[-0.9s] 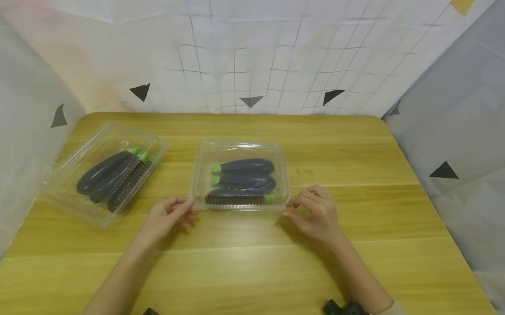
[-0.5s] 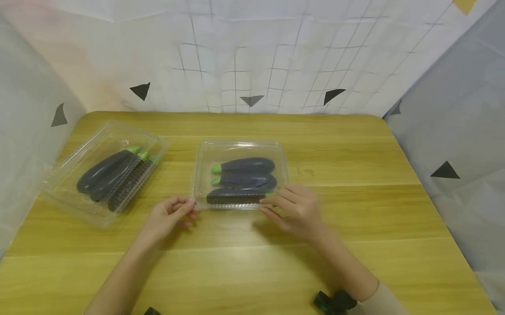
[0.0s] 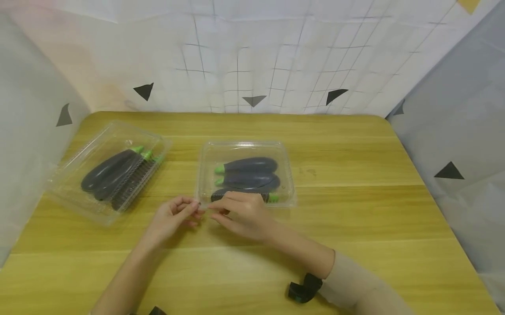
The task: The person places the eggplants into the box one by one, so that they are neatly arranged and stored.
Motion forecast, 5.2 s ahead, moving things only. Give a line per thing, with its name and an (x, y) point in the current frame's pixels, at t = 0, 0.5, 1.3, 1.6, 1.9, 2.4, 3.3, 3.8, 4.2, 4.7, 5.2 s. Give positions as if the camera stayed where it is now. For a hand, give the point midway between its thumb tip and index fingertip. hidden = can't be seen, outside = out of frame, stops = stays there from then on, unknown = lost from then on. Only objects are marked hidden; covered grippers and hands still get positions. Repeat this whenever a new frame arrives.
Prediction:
right hand: (215, 213) (210, 209) (209, 209) (208, 207) (207, 207) (210, 206) (211, 206) (212, 207) (211, 207) (210, 204) (210, 201)

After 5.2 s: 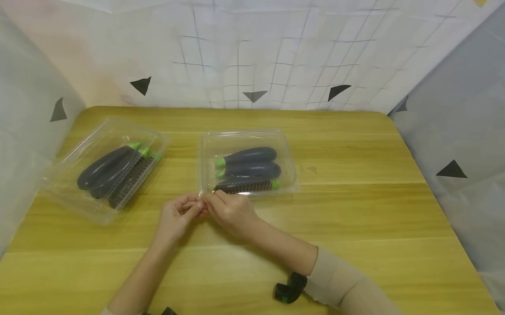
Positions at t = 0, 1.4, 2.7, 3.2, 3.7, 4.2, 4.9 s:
left hand: (209, 204) (207, 202) (209, 186) (198, 184) (184, 160) (190, 146) (200, 136)
right hand: (209, 200) (208, 205) (251, 184) (276, 181) (313, 160) (334, 146) (304, 160)

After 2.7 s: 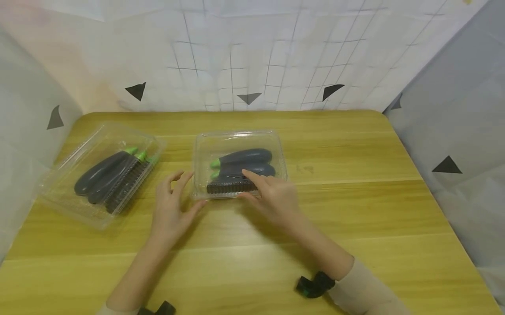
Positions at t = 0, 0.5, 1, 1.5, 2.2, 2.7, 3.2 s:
clear plastic box of eggplants: (240, 166) (240, 165) (242, 165) (242, 165) (242, 165) (223, 169) (192, 165)
left hand: (204, 189) (194, 187) (179, 163) (186, 149) (194, 139) (192, 169) (192, 199)
right hand: (245, 185) (270, 182) (307, 159) (329, 145) (299, 160) (265, 153) (235, 138)

